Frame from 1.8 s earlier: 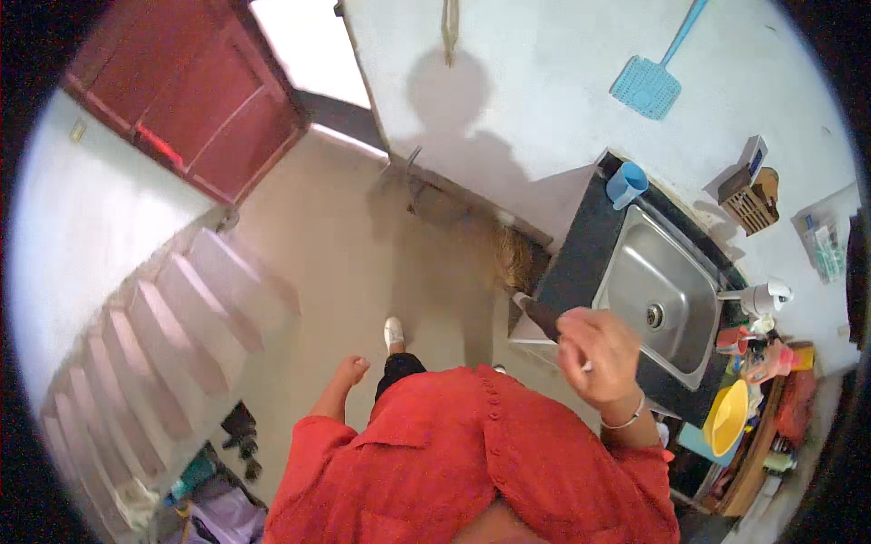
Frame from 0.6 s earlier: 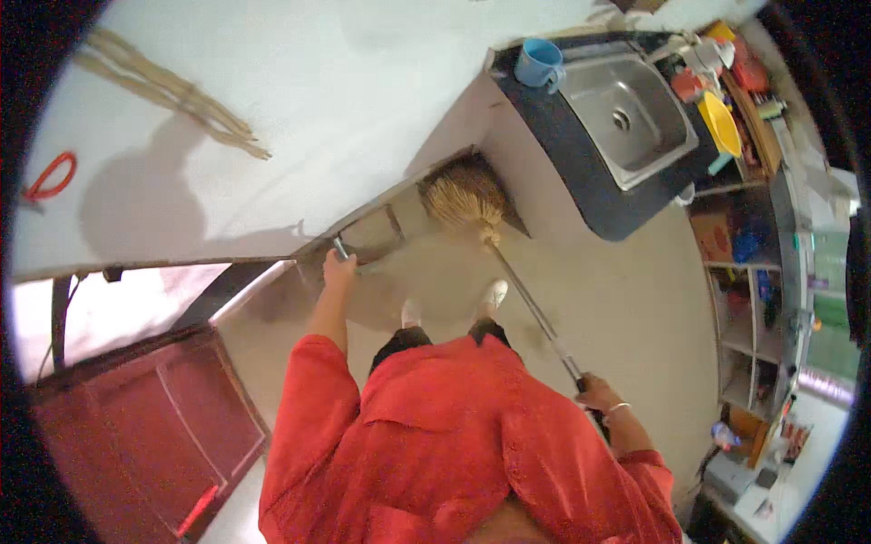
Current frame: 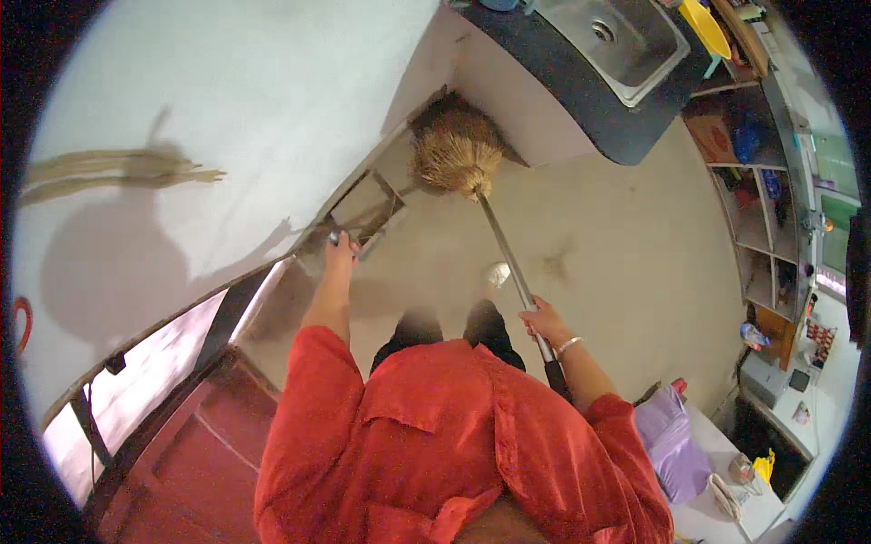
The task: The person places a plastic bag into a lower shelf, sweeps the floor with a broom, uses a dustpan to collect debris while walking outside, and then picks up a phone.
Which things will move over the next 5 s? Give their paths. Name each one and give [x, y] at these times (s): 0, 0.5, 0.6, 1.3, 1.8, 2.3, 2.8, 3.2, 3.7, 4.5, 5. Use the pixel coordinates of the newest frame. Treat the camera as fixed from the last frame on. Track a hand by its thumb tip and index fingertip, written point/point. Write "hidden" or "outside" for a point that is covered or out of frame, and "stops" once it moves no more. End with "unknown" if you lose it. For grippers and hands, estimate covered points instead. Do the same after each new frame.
straw broom with metal handle: [485, 204] [406, 240] [417, 244] [526, 312] [408, 330] [532, 349] [577, 411] [525, 449] [594, 354] [625, 389] [608, 323]
long-handled metal dustpan: [365, 214] [350, 340] [356, 376] [364, 426] [364, 392] [405, 412] [476, 372] [535, 362] [582, 360] [631, 351] [627, 349]
left hand: [344, 238]/[344, 243] [300, 340]/[303, 347] [304, 348]/[305, 354] [277, 388]/[282, 392] [275, 363]/[277, 368] [308, 344]/[305, 347] [375, 301]/[371, 301] [440, 291]/[433, 290] [485, 292]/[475, 289] [518, 298]/[513, 284] [523, 292]/[518, 279]
right hand: [523, 317]/[531, 301] [468, 330]/[467, 329] [477, 336]/[477, 337] [530, 402]/[532, 395] [436, 412]/[439, 412] [500, 426]/[500, 427] [503, 510]/[509, 501] [482, 517]/[490, 510] [544, 445]/[549, 435] [597, 460]/[603, 454] [597, 432]/[601, 416]

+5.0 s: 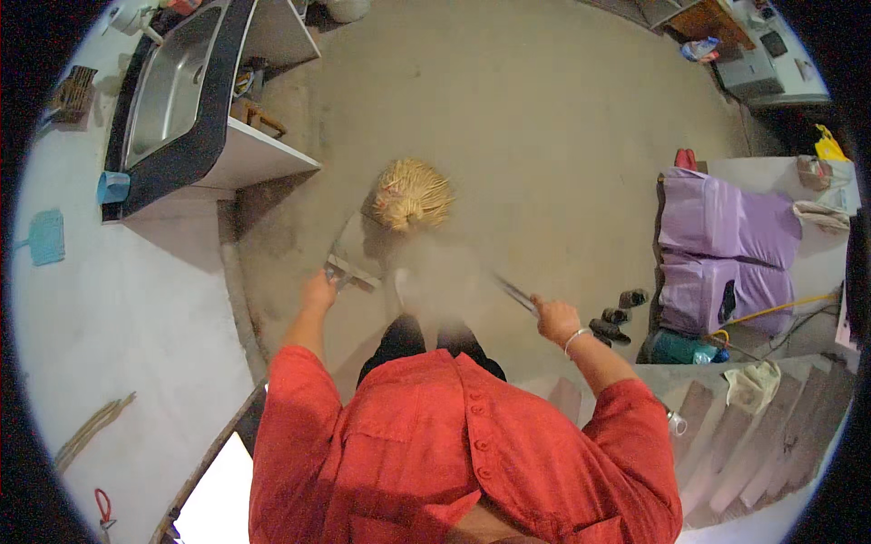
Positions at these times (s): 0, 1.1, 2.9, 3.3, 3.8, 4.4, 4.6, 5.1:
straw broom with metal handle: [425, 218] [423, 176] [417, 231] [377, 257] [470, 224] [425, 151] [408, 191] [422, 224]
long-handled metal dustpan: [359, 254] [349, 249] [339, 276] [324, 278] [317, 251] [331, 305] [346, 324] [357, 303]
left hand: [332, 281]/[324, 275] [350, 275]/[340, 269] [340, 296]/[331, 292] [315, 295]/[304, 291] [293, 287]/[294, 291] [329, 339]/[319, 341] [348, 341]/[338, 344] [354, 328]/[347, 330]
right hand: [549, 320]/[539, 299] [486, 296]/[493, 275] [509, 363]/[510, 329] [526, 373]/[524, 336] [563, 377]/[566, 344] [532, 274]/[528, 235] [516, 294]/[507, 257] [631, 324]/[627, 283]

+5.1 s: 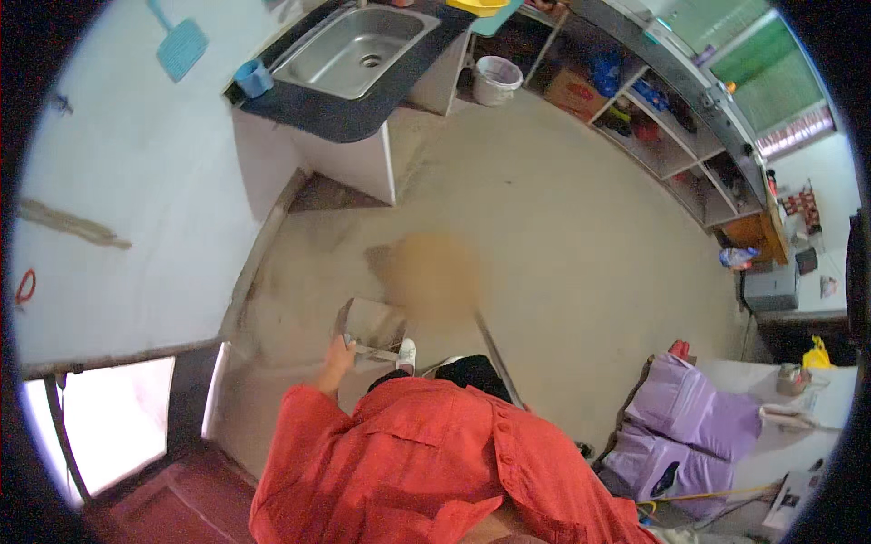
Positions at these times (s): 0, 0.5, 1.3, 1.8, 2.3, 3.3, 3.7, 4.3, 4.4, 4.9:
straw broom with metal handle: [465, 299] [612, 251] [641, 230] [642, 222] [641, 170] [346, 215] [315, 272] [243, 426] [233, 430] [188, 437]
long-handled metal dustpan: [373, 329] [431, 256] [532, 105] [535, 103] [533, 196] [424, 417] [360, 476] [306, 513] [288, 514] [209, 507]
left hand: [358, 347]/[349, 345] [415, 250]/[407, 254] [521, 83]/[517, 89] [522, 109]/[521, 118] [520, 215]/[529, 230] [453, 460]/[463, 455] [425, 503]/[436, 494] [319, 519]/[324, 515] [301, 512]/[307, 510] [219, 519]/[223, 516]
right hand: [589, 449]/[599, 416] [600, 374]/[614, 349] [645, 307]/[649, 291] [682, 260]/[681, 257] [653, 154]/[651, 153] [367, 156]/[361, 156] [343, 176]/[350, 178] [246, 330]/[255, 329] [239, 349]/[248, 350] [198, 388]/[203, 393]

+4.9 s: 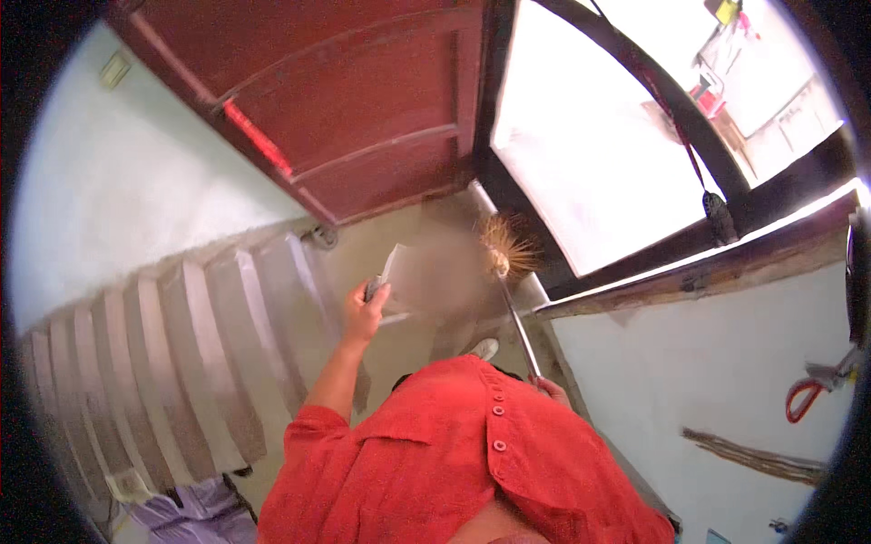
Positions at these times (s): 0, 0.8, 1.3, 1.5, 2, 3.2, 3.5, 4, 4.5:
straw broom with metal handle: [505, 282] [559, 196] [627, 208] [646, 213] [662, 239] [736, 232] [740, 243] [755, 289] [758, 337]
long-handled metal dustpan: [411, 283] [529, 151] [596, 154] [625, 153] [660, 154] [711, 166] [716, 178] [741, 215] [755, 249]
dark-framed screen door: [619, 150] [602, 87] [567, 49] [567, 49] [567, 49] hidden hidden hidden hidden
left hand: [387, 290]/[387, 297] [506, 153]/[496, 158] [583, 138]/[575, 140] [611, 131]/[602, 132] [654, 134]/[647, 133] [711, 138]/[708, 140] [723, 155]/[719, 157] [744, 191]/[741, 189] [757, 225]/[754, 222]
right hand: [540, 378]/[532, 380] [552, 271]/[551, 274] [604, 263]/[600, 264] [616, 265]/[612, 265] [629, 265]/[624, 263] [716, 233]/[714, 230] [724, 242]/[721, 238] [744, 273]/[740, 270] [753, 323]/[749, 322]

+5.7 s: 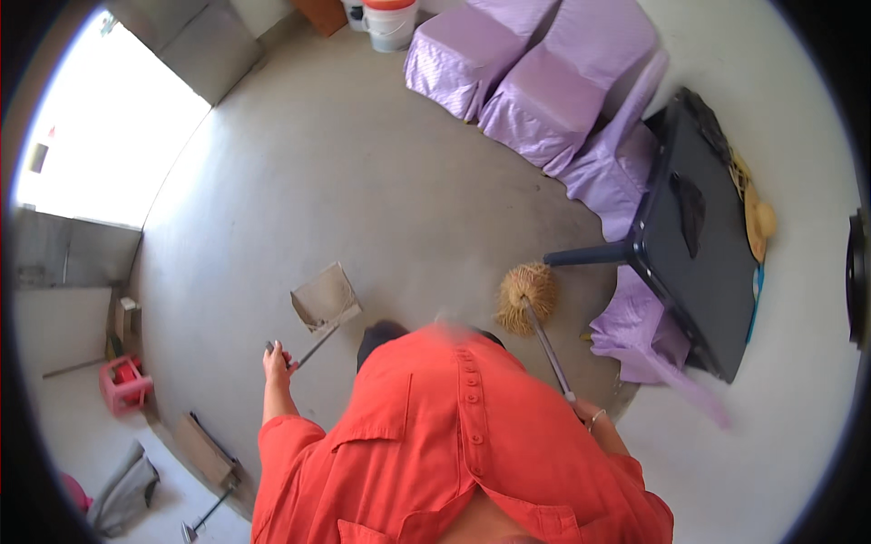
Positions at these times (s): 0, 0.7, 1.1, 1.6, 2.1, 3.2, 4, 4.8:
straw broom with metal handle: [531, 310] [486, 206] [397, 134] [286, 94] [223, 94] [147, 115] [144, 81] [162, 53]
long-handled metal dustpan: [325, 299] [301, 258] [257, 220] [232, 228] [217, 247] [123, 195] [111, 155] [124, 126]
left hand: [278, 342]/[280, 347] [264, 277]/[267, 284] [243, 271]/[246, 278] [227, 266]/[232, 270] [206, 268]/[211, 269] [113, 221]/[115, 223] [95, 179]/[96, 181] [105, 146]/[106, 149]
right hand: [561, 404]/[564, 409] [542, 264]/[547, 269] [484, 165]/[490, 164] [355, 71]/[358, 70] [251, 65]/[254, 62] [168, 104]/[169, 102] [150, 89]/[152, 89] [167, 46]/[171, 45]

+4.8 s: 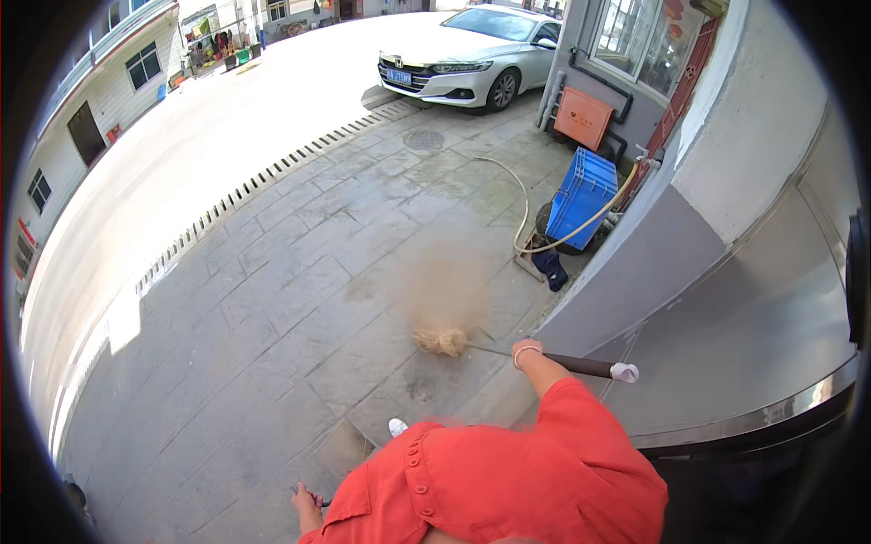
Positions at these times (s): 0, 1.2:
left hand: [299, 481]/[303, 487] [314, 463]/[319, 467]
right hand: [521, 359]/[520, 353] [501, 288]/[500, 282]

